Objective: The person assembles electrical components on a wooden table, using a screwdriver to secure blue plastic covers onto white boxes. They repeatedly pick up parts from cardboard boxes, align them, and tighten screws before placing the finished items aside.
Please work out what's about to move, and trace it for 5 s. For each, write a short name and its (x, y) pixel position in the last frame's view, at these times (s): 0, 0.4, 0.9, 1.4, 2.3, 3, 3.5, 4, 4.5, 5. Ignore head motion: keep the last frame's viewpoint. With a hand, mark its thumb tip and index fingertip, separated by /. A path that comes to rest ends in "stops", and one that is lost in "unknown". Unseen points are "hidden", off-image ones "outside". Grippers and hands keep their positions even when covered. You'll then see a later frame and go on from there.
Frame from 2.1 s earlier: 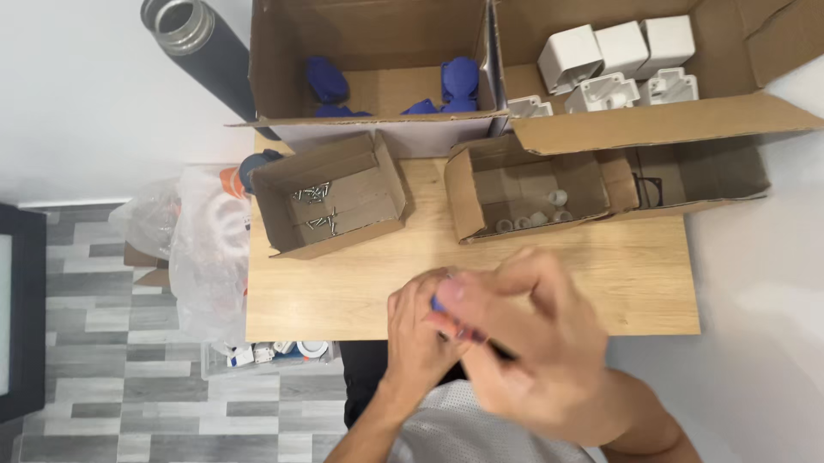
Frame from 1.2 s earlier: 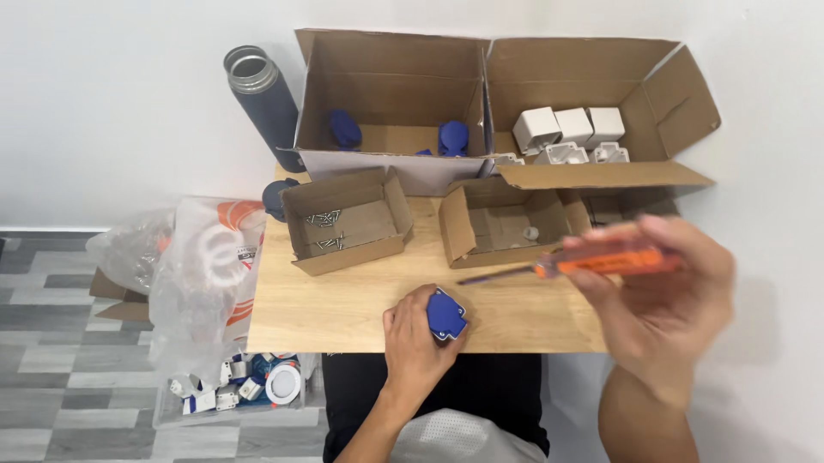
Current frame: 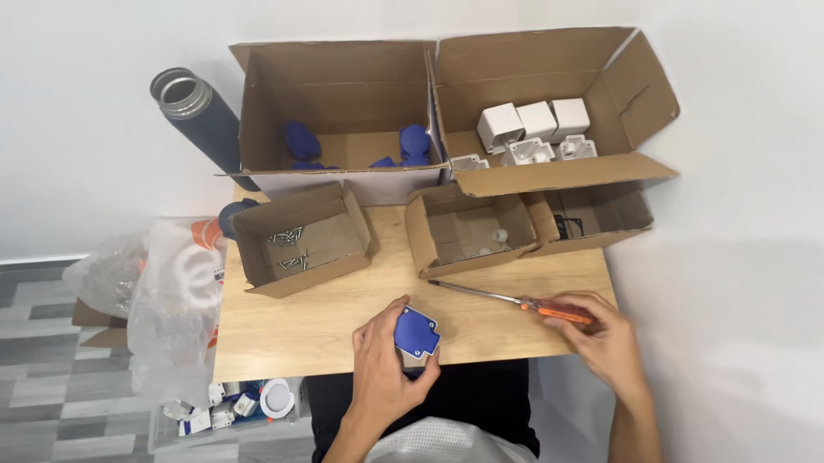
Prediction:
orange-handled screwdriver: (521, 302) (495, 292) stops
assembled white socket box with blue cover: (416, 334) (417, 331) (416, 327) (416, 327) (416, 327) (416, 327) (415, 327) (420, 344) (431, 359) (441, 369)
small white threaded plug: hidden hidden hidden hidden (449, 345) (471, 363) (454, 333) (449, 341) (459, 351) hidden
left hand: (436, 348)/(405, 303) (459, 323)/(445, 286) (485, 245)/(483, 234) (480, 243)/(491, 240) (472, 381)/(456, 359) (424, 360)/(416, 303) (421, 349)/(415, 306) (423, 355)/(419, 320) (418, 374)/(433, 359) (437, 376)/(438, 366)
right hand: (537, 311)/(537, 295) (519, 309)/(525, 290) (519, 305)/(521, 288) (527, 306)/(535, 291) (486, 372)/(506, 352) (466, 355)/(467, 347) (453, 342)/(456, 332) (452, 350)/(451, 337) (460, 361)/(462, 347) (473, 351)/(466, 343)

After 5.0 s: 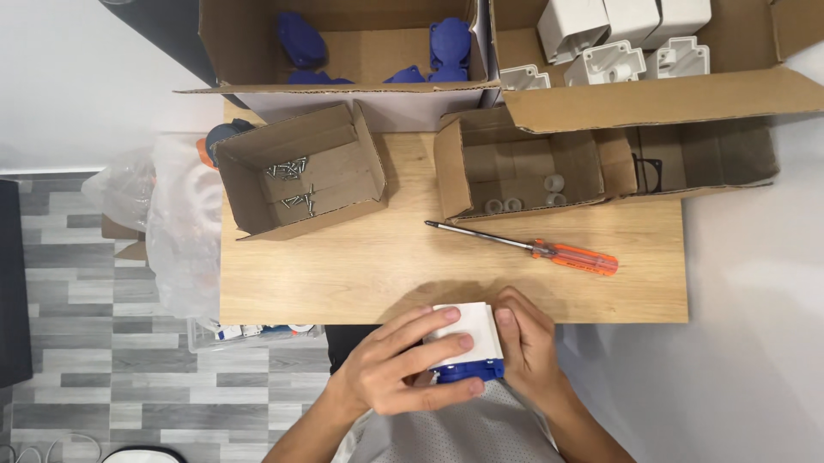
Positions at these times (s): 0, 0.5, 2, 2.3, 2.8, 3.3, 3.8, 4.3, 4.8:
assembled white socket box with blue cover: (465, 342) (437, 329) (273, 354) (273, 340) hidden hidden hidden hidden hidden
left hand: (461, 358)/(462, 352) (425, 335)/(450, 327) (258, 360)/(271, 352) (246, 336)/(249, 337) (269, 331)/(275, 331) (95, 336)/(110, 319) (388, 59)/outside (467, 78)/(446, 63) (455, 56)/outside
right hand: (506, 329)/(495, 310) (492, 324)/(484, 307) (406, 313)/(419, 328) (408, 314)/(422, 333) (384, 311)/(399, 327) (351, 336)/(373, 347) (358, 339)/(381, 347) (394, 339)/(419, 342) (403, 349)/(436, 351)

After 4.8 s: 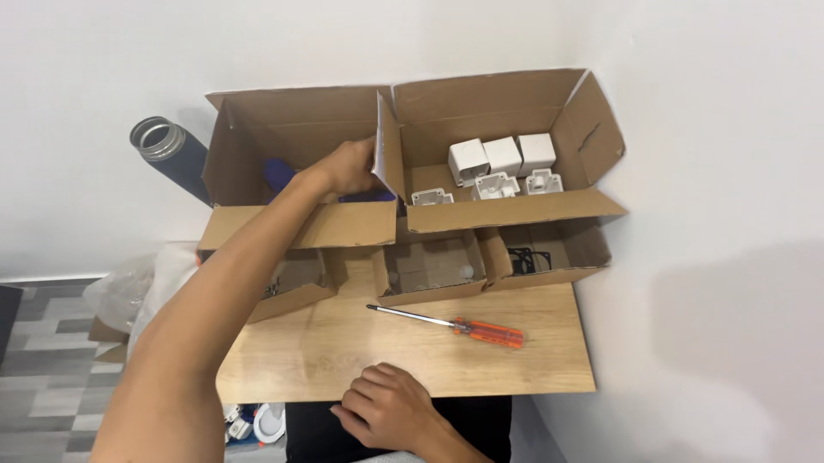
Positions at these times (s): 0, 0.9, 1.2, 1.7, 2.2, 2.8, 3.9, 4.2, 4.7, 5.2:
blue socket cover with black core: hidden (356, 383) (360, 367) (357, 358) (359, 364) (339, 344) stops
black rubber gasket: hidden hidden hidden hidden (557, 253) (369, 381) (352, 338) stops
left hand: (383, 185)/(377, 142) (403, 385)/(373, 357) (385, 358)/(365, 337) (368, 372)/(348, 341) (391, 383)/(366, 338) (345, 390)/(354, 386) (333, 366)/(335, 354) (335, 366)/(336, 355) (343, 370)/(337, 353) (357, 374)/(348, 340)
right hand: (337, 412)/(366, 414) (554, 258)/(557, 257) (546, 253)/(550, 254) (534, 242)/(530, 231) (569, 260)/(578, 250) (376, 399)/(367, 393) (368, 369)/(365, 360) stops

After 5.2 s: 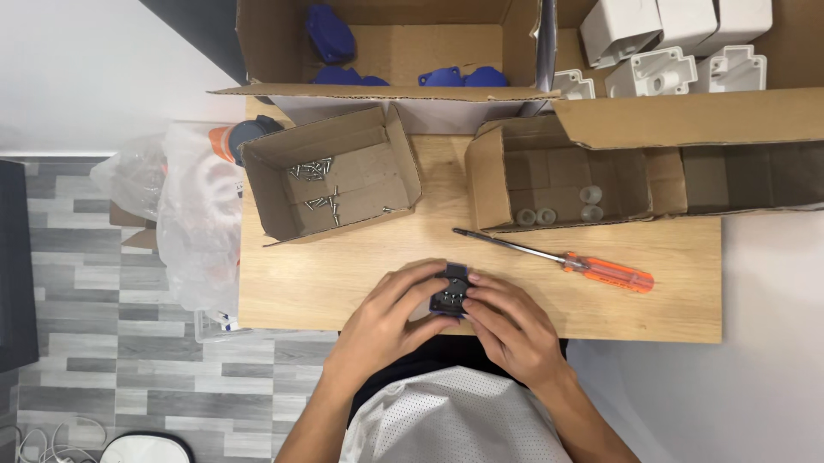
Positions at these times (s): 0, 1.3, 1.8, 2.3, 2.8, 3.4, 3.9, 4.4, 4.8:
blue socket cover with black core: (451, 292) (458, 297) (455, 297) (459, 303) (473, 308) (492, 315) (491, 325) (447, 324) (411, 304)
black rubber gasket: (453, 280) (457, 284) (455, 285) (458, 290) (470, 296) (485, 307) (483, 316) (444, 310) (413, 289)
left hand: (457, 319)/(445, 279) (464, 325)/(444, 310) (435, 314)/(436, 322) (446, 336)/(441, 331) (464, 328)/(462, 300) (470, 320)/(473, 307) (470, 319)/(474, 304) (452, 312)/(440, 260) (435, 320)/(422, 252)
right hand: (467, 312)/(464, 302) (490, 318)/(475, 314) (492, 313)/(475, 314) (476, 327)/(476, 330) (490, 307)/(484, 300) (497, 311)/(498, 303) (495, 319)/(497, 316) (559, 208)/(563, 215) (614, 71)/(624, 13)

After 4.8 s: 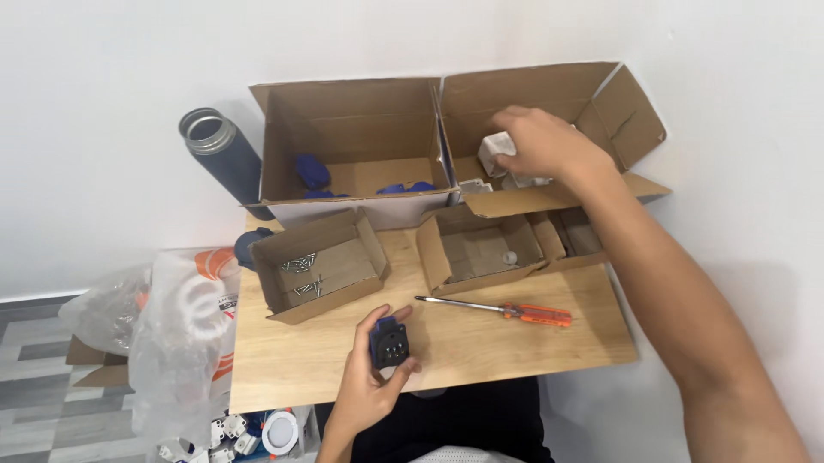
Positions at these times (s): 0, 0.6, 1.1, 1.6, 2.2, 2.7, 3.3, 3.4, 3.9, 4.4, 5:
blue socket cover with black core: (389, 343) (386, 337) (376, 332) (362, 352) (395, 342) (413, 344) (412, 341) (412, 340) (410, 340) (409, 340) (428, 321)
black rubber gasket: (389, 338) (386, 332) (375, 327) (360, 346) hidden hidden hidden hidden hidden hidden hidden
white plastic socket box: (497, 153) (482, 131) (510, 306) (427, 354) (416, 342) (424, 339) (425, 338) (425, 337) (422, 337) (417, 341) (430, 323)
left hand: (410, 363)/(393, 306) (383, 351)/(372, 298) (387, 352)/(367, 300) (371, 375)/(338, 333) (414, 364)/(400, 325) (424, 363)/(411, 325) (423, 362)/(414, 328) (418, 356)/(411, 328) (427, 371)/(411, 331) (431, 359)/(429, 328) (435, 341)/(442, 308)
right hand: (505, 178)/(502, 146) (524, 132)/(531, 82) (485, 374)/(488, 308) (416, 373)/(430, 329) (418, 372)/(414, 319) (430, 369)/(417, 319) (427, 365)/(417, 317) (425, 362)/(418, 316) (467, 358)/(450, 323) (468, 278)/(461, 250) (456, 273)/(449, 264)

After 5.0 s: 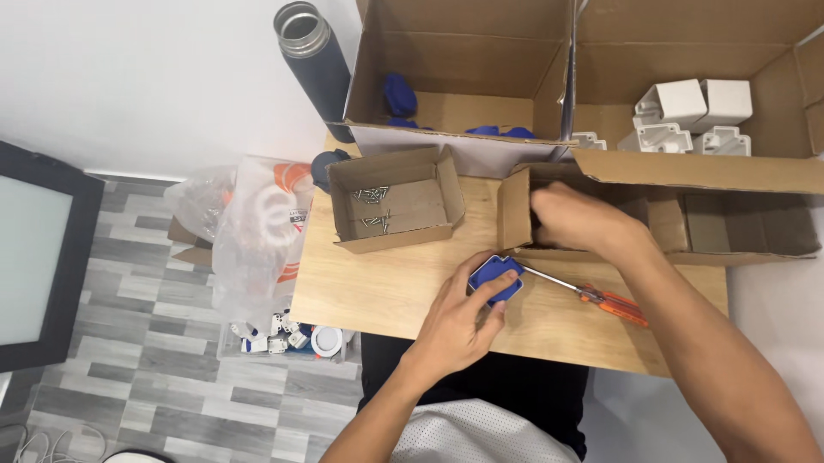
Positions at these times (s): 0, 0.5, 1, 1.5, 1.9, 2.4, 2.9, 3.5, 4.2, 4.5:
orange-handled screwdriver: (577, 289) (577, 289) (577, 289) (577, 289) (577, 289) (577, 289) (577, 289) (588, 305) (518, 230) (460, 220)
blue socket cover with black core: (494, 280) (492, 284) (469, 298) (464, 311) (470, 323) (490, 357) (503, 380) (465, 312) (463, 301) (464, 299)
white plastic socket box: (497, 283) (494, 288) (476, 305) (479, 315) (486, 323) (491, 330) (502, 347) (467, 312) (463, 298) (464, 296)
small white threaded plug: hidden hidden (596, 252) (505, 313) (504, 323) (517, 327) hidden hidden hidden hidden
left hand: (497, 302)/(513, 270) (476, 315)/(492, 289) (482, 319)/(477, 297) (480, 337)/(477, 316) (486, 349)/(487, 331) (514, 376)/(506, 344) (509, 376)/(509, 328) (484, 339)/(484, 323) (470, 316)/(475, 298) (469, 305)/(469, 284)
right hand: (535, 234)/(528, 223) (548, 224)/(538, 228) (573, 295)/(564, 276) (504, 325)/(501, 308) (506, 342)/(507, 321) (524, 326)/(518, 338) (546, 323)/(547, 326) (647, 349)/(664, 326) (526, 244)/(547, 232) (478, 233)/(494, 228)

